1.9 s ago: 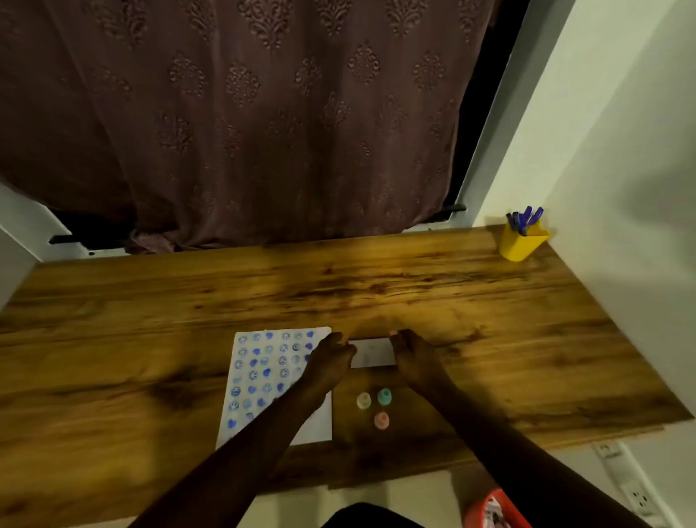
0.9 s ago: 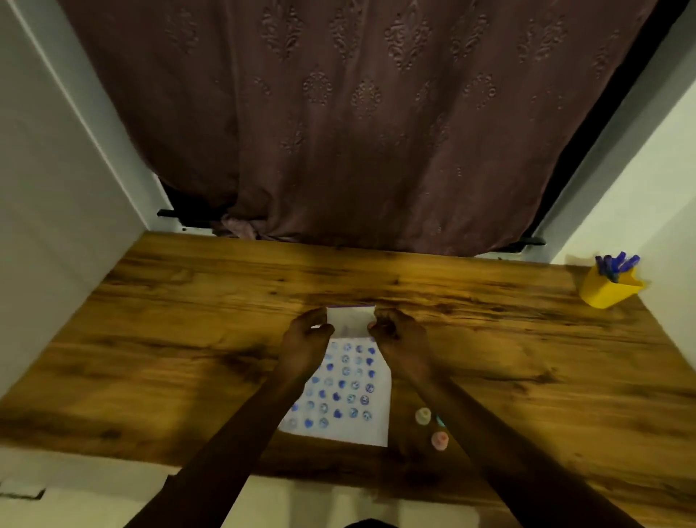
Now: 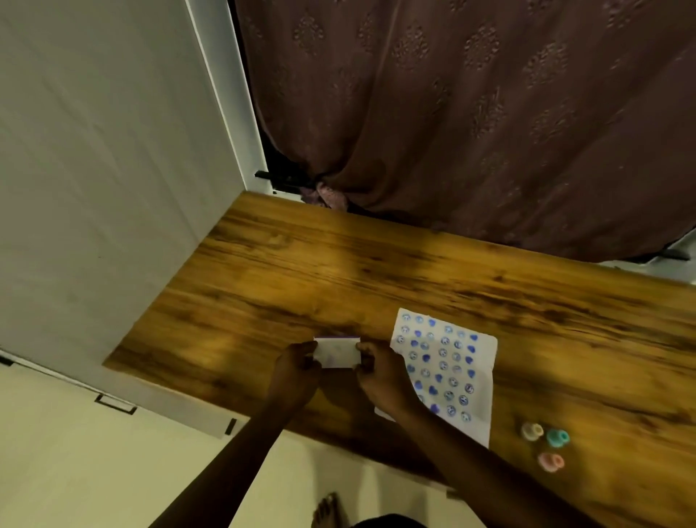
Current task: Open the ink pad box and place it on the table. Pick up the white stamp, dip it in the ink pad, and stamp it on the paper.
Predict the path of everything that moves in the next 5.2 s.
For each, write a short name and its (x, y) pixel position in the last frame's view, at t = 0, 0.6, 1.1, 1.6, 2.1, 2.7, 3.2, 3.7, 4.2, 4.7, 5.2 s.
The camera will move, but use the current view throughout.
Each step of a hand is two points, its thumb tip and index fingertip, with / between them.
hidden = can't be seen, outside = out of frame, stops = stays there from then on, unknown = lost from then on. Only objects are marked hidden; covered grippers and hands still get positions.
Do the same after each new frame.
white stamp: (532, 431) (532, 431) (532, 431) (532, 431) (532, 431) (532, 431) (532, 431) (532, 430) (516, 395) (487, 388) (438, 365)
left hand: (312, 366)/(314, 348) (329, 372)/(335, 341) (330, 361)/(336, 338) (325, 326)/(332, 325) (323, 319)/(328, 301) (328, 318)/(331, 298) (444, 401)/(446, 391) (504, 423)/(504, 409) (508, 419)/(523, 399) (489, 400)/(503, 381) (409, 382)/(404, 370)
right hand: (356, 366)/(358, 345) (364, 370)/(364, 342) (362, 365)/(366, 339) (372, 347)/(368, 344) (364, 361)/(362, 347) (366, 360)/(368, 340) (474, 389)/(470, 372) (548, 438)/(540, 413) (534, 403)/(535, 396) (508, 386)/(501, 383) (447, 374)/(444, 355)

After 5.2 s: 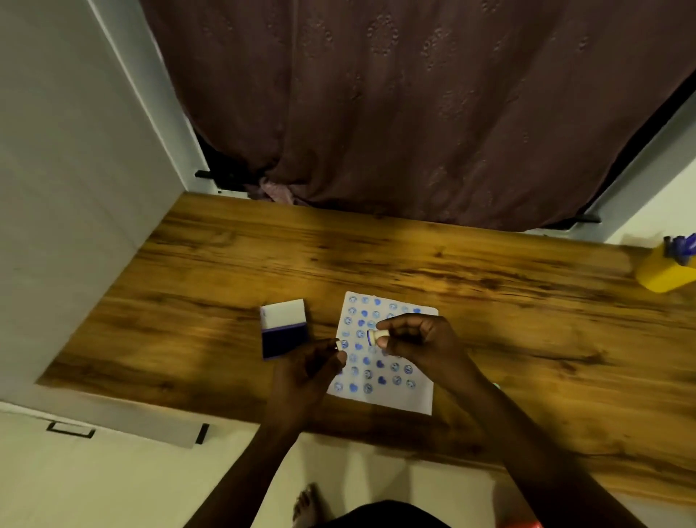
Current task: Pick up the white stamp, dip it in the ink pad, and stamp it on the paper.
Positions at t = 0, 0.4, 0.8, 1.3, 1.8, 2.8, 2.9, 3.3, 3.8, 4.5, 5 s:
white stamp: (377, 337) (305, 337) (293, 341) (294, 342) (317, 325) (384, 391) (382, 391) (383, 391) (412, 365) (443, 369) (466, 365)
white stamp cap: (339, 345) (251, 355) (232, 362) (243, 355) (267, 353) (312, 358) (312, 358) (324, 358) (370, 363) (437, 368) hidden
left hand: (345, 354)/(340, 345) (255, 366)/(253, 354) (233, 371)/(233, 361) (246, 364)/(246, 353) (269, 366)/(267, 352) (315, 368)/(311, 353) (317, 369)/(313, 353) (328, 368)/(327, 354) (372, 378)/(369, 359) (434, 382)/(441, 360) (466, 379)/(468, 360)
right hand: (381, 343)/(379, 327) (304, 337)/(302, 322) (290, 340)/(288, 330) (291, 340)/(289, 327) (317, 330)/(317, 318) (378, 395)/(381, 378) (376, 394)/(380, 379) (378, 392)/(380, 378) (409, 370)/(415, 359) (451, 378)/(450, 361) (478, 365)/(476, 357)

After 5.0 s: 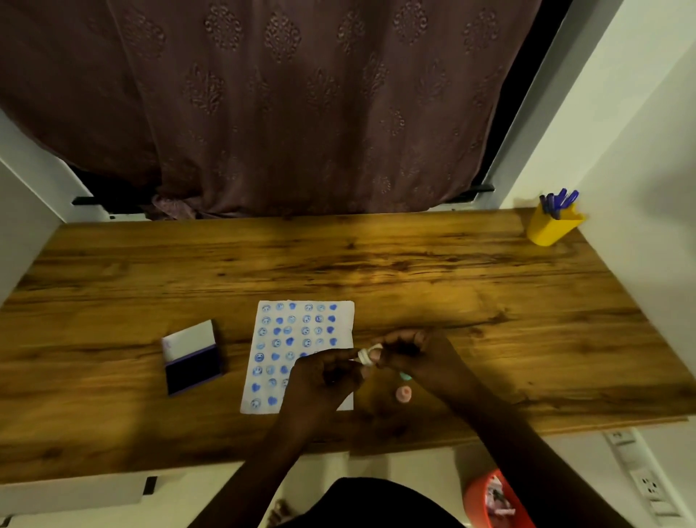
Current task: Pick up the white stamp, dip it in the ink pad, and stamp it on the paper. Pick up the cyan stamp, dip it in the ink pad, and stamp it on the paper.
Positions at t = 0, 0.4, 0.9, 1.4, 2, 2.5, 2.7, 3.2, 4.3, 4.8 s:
white stamp: (369, 355) (382, 292) (373, 296) stops
cyan stamp: (406, 377) (406, 377) (406, 377) (406, 377) (390, 359) (341, 356) (328, 351) (222, 353) (176, 377) (183, 354)
cyan stamp cap: hidden hidden hidden hidden hidden hidden (305, 357) (194, 388) (135, 401) (162, 391)
left hand: (366, 370)/(363, 351) (358, 379)/(356, 367) (351, 384)/(347, 371) (361, 372)/(361, 361) (361, 366)/(362, 351) (338, 362)/(337, 343) (308, 369)/(304, 352) (198, 397)/(197, 385) (137, 409)/(142, 401) (162, 401)/(164, 389)
right hand: (375, 354)/(374, 346) (382, 293)/(382, 289) (375, 297)/(373, 292) (400, 354)/(405, 354) (391, 348)/(398, 356) (349, 350)/(346, 346) (330, 356)/(328, 341) (218, 355)/(221, 340) (169, 380)/(164, 366) (177, 358)/(184, 343)

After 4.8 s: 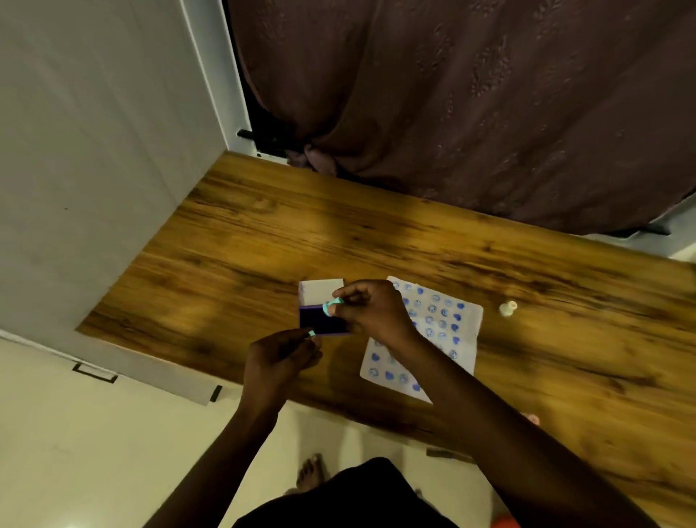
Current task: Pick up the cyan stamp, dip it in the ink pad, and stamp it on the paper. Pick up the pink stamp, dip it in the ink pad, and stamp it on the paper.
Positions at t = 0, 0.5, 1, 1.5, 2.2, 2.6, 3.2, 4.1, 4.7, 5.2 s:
cyan stamp: (332, 306) (467, 313) (459, 373) (435, 388) (444, 383) (491, 361) (492, 364) (531, 311) stops
cyan stamp cap: (312, 333) (409, 338) (431, 345) (423, 343) (424, 343) (464, 360) (484, 363) hidden hidden hidden
left hand: (312, 343)/(312, 332) (412, 345)/(408, 334) (437, 354)/(428, 342) (428, 351)/(422, 339) (428, 353)/(424, 339) (468, 373)/(464, 349) (479, 377)/(488, 354) (468, 373)/(465, 353) (469, 376)/(471, 358) (493, 381)/(495, 366)
right hand: (331, 308)/(335, 296) (476, 316)/(471, 308) (454, 378)/(453, 362) (436, 391)/(430, 374) (439, 385)/(438, 372) (495, 367)/(495, 350) (501, 368)/(505, 355) (533, 316)/(535, 308) (545, 337)/(551, 317) (524, 412)/(528, 400)

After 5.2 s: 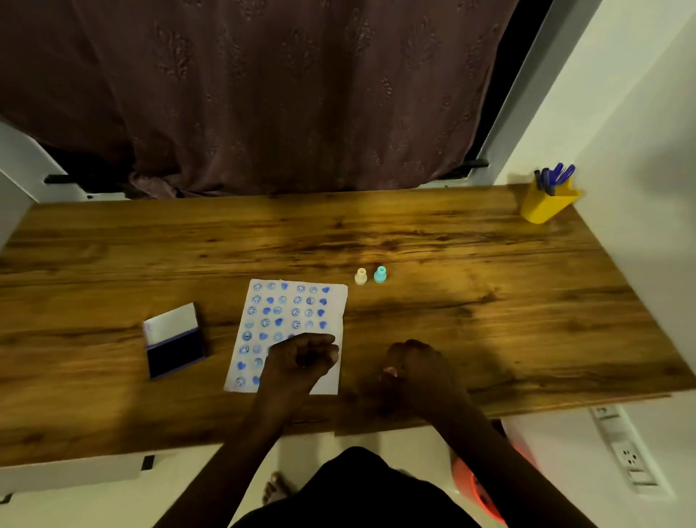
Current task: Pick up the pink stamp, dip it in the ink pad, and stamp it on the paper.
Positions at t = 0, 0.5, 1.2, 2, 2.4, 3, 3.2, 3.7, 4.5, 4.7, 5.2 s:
pink stamp: (389, 372) (354, 345) (282, 339) (146, 348) (146, 351) (148, 353) (145, 352) (237, 343) (312, 379) stops
pink stamp cap: hidden hidden (261, 341) (112, 398) (97, 399) (106, 391) (100, 390) (184, 376) (237, 377) (234, 377) (240, 373)
left hand: (335, 353)/(334, 338) (334, 356)/(333, 335) (260, 353)/(262, 339) (111, 408)/(112, 394) (96, 406)/(99, 393) (108, 398)/(109, 386) (102, 398)/(102, 386) (185, 387)/(185, 375) (239, 387)/(237, 374) (239, 386)/(239, 373) (242, 385)/(241, 369)
right hand: (380, 369)/(386, 355) (355, 332)/(361, 346) (284, 345)/(281, 329) (143, 347)/(145, 339) (145, 349)/(147, 342) (148, 353)/(145, 346) (148, 346)/(146, 346) (235, 348)/(240, 331) (309, 384)/(309, 370) (307, 381)/(310, 372) (304, 380)/(311, 372)

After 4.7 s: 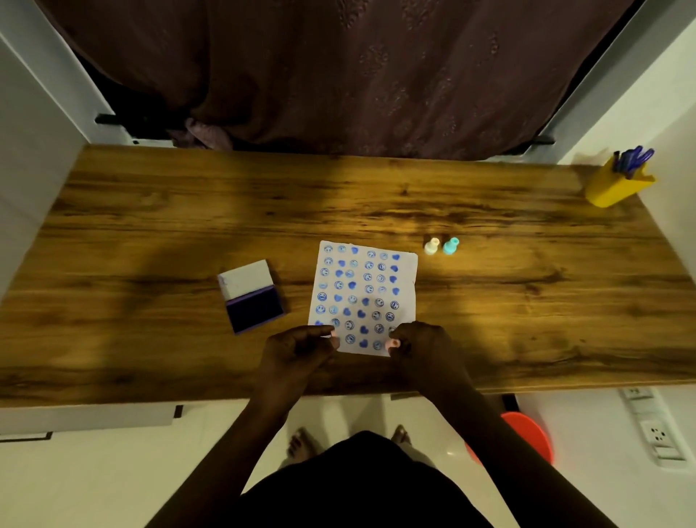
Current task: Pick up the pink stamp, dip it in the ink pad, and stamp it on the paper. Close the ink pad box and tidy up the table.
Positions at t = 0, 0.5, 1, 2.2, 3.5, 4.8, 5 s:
pink stamp: (393, 344) (393, 342) (426, 320) (459, 279) hidden (440, 259) (440, 259)
pink stamp cap: (332, 334) (339, 330) (370, 331) hidden hidden hidden hidden
left hand: (338, 344)/(335, 331) (343, 343)/(339, 327) (372, 344)/(368, 328) (429, 311)/(427, 291) (339, 310)/(343, 293) (217, 308)/(227, 289) (218, 304)/(225, 287)
right hand: (391, 344)/(391, 336) (389, 343)/(393, 336) (427, 327)/(427, 311) (460, 280)/(467, 270) (403, 240)/(405, 244) (273, 279)/(270, 270) (274, 279)/(270, 271)

